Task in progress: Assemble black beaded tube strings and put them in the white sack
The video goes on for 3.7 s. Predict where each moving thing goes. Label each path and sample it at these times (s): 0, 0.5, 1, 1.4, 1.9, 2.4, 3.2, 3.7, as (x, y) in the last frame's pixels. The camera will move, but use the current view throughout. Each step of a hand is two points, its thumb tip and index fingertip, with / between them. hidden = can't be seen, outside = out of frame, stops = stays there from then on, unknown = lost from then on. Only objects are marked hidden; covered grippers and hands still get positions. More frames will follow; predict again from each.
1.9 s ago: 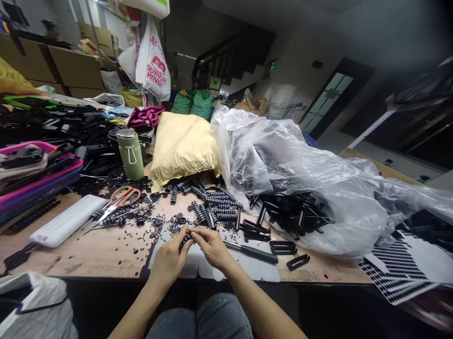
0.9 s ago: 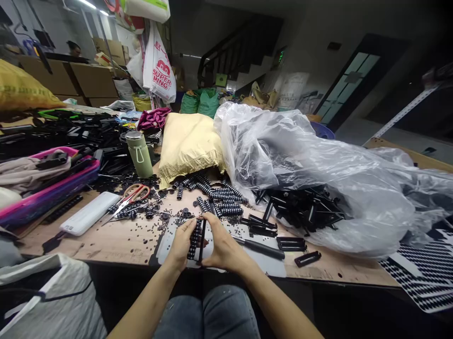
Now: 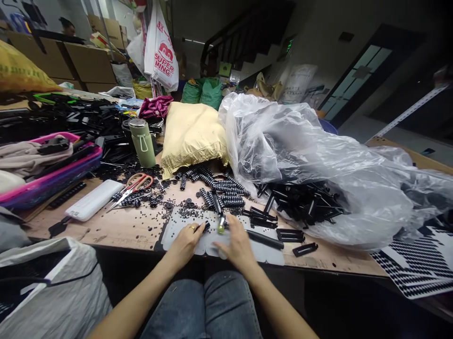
small mallet with yellow-green head: (254, 235) (227, 240) (207, 244) (241, 234) (248, 234) stops
black beaded string: hidden hidden hidden hidden hidden (194, 213) (190, 218) (183, 218)
left hand: (195, 236)/(207, 225) (195, 236)/(204, 226) (205, 234)/(208, 221) (89, 230)/(77, 214) (181, 186)/(181, 184) (201, 214)/(199, 209) (197, 216)/(197, 212) (187, 219)/(189, 212)
right hand: (220, 240)/(227, 218) (234, 246)/(234, 255) (213, 250)/(214, 262) (240, 236)/(245, 240) (275, 206)/(275, 204) (283, 194)/(280, 196) (202, 227)/(203, 231) (199, 213)/(198, 207)

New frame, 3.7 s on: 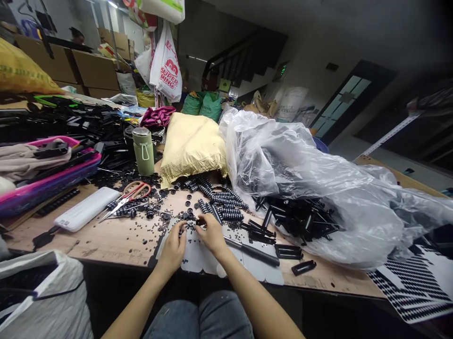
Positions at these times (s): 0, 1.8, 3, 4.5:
black beaded string: (182, 231) (175, 242) (178, 230) (175, 226)
left hand: (186, 231)/(188, 224) (184, 226)/(182, 233) (184, 230)/(186, 221) (179, 226)/(180, 216)
right hand: (198, 225)/(197, 219) (204, 235)/(201, 229) (190, 229)/(183, 224) (182, 219)/(183, 214)

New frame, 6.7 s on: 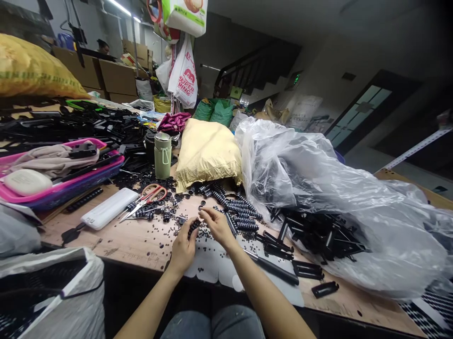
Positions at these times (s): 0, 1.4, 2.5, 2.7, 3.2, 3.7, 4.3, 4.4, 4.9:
black beaded string: (193, 228) (200, 237) (186, 233) (180, 234) (185, 236) (190, 238) (208, 250) (210, 250) (219, 247)
left hand: (196, 232)/(197, 219) (205, 234)/(205, 225) (194, 229)/(194, 226) (190, 229)/(190, 226) (193, 232)/(193, 227) (199, 236)/(199, 231) (213, 252)/(213, 242) (215, 252)/(215, 242) (223, 249)/(224, 234)
right hand: (201, 214)/(198, 211) (212, 222)/(207, 218) (205, 217)/(198, 207) (202, 222)/(193, 219) (201, 223)/(196, 220) (211, 251)/(204, 246) (219, 247)/(219, 243) (222, 247)/(222, 244) (234, 249)/(228, 250)

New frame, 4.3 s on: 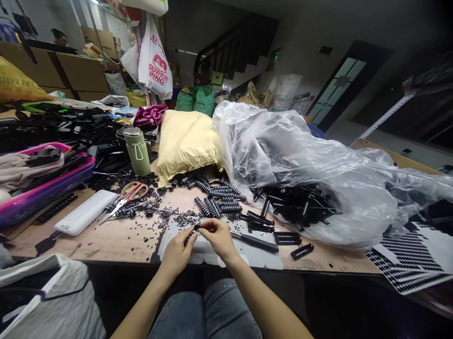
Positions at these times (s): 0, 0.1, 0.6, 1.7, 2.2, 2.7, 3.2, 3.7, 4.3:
small mallet with yellow-green head: (247, 238) (247, 238) (247, 238) (247, 238) (247, 238) (247, 238) (247, 238) (242, 240) (214, 241)
black beaded string: (190, 234) (192, 234) (200, 230) (185, 219) (191, 221) (192, 239) (197, 240) (196, 236) (181, 245)
black plastic tube holder: hidden hidden hidden hidden (199, 233) (196, 236) (200, 237) (201, 234) (179, 248)
left hand: (195, 235)/(196, 227) (197, 235)/(198, 227) (204, 231)/(205, 218) (191, 212)/(191, 208) (200, 220)/(195, 208) (197, 216)/(201, 218) (203, 225)/(206, 223) (187, 240)/(199, 230) (215, 248)/(206, 225)
right hand: (200, 230)/(201, 227) (202, 229)/(203, 227) (213, 229)/(207, 231) (215, 209)/(212, 208) (202, 252)/(201, 209) (194, 264)/(198, 215) (193, 259)/(202, 219) (239, 238)/(244, 241) (224, 248)/(222, 261)

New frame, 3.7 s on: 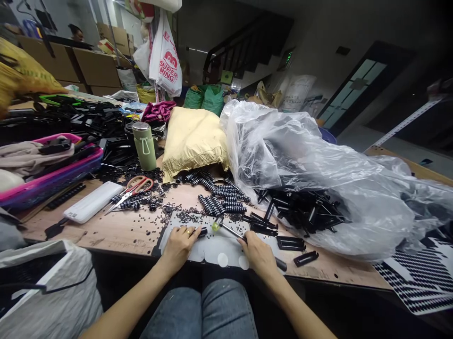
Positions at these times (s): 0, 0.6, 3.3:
small mallet with yellow-green head: (244, 241) (215, 240) hidden
black beaded string: (197, 233) (182, 241) hidden
black plastic tube holder: (202, 232) (181, 243) hidden
left hand: (188, 237)/(201, 228) (216, 246)/(208, 223) (216, 170)/(208, 167)
right hand: (241, 238)/(245, 242) (226, 247)/(223, 260) unknown

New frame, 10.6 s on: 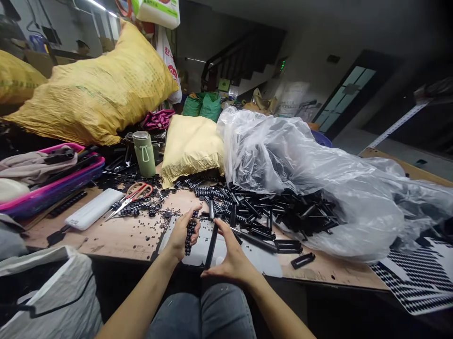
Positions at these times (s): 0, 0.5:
black beaded string: (190, 233) (197, 246)
left hand: (195, 211)/(202, 208) (204, 220)/(209, 227)
right hand: (204, 278)/(216, 221) (196, 271)/(204, 219)

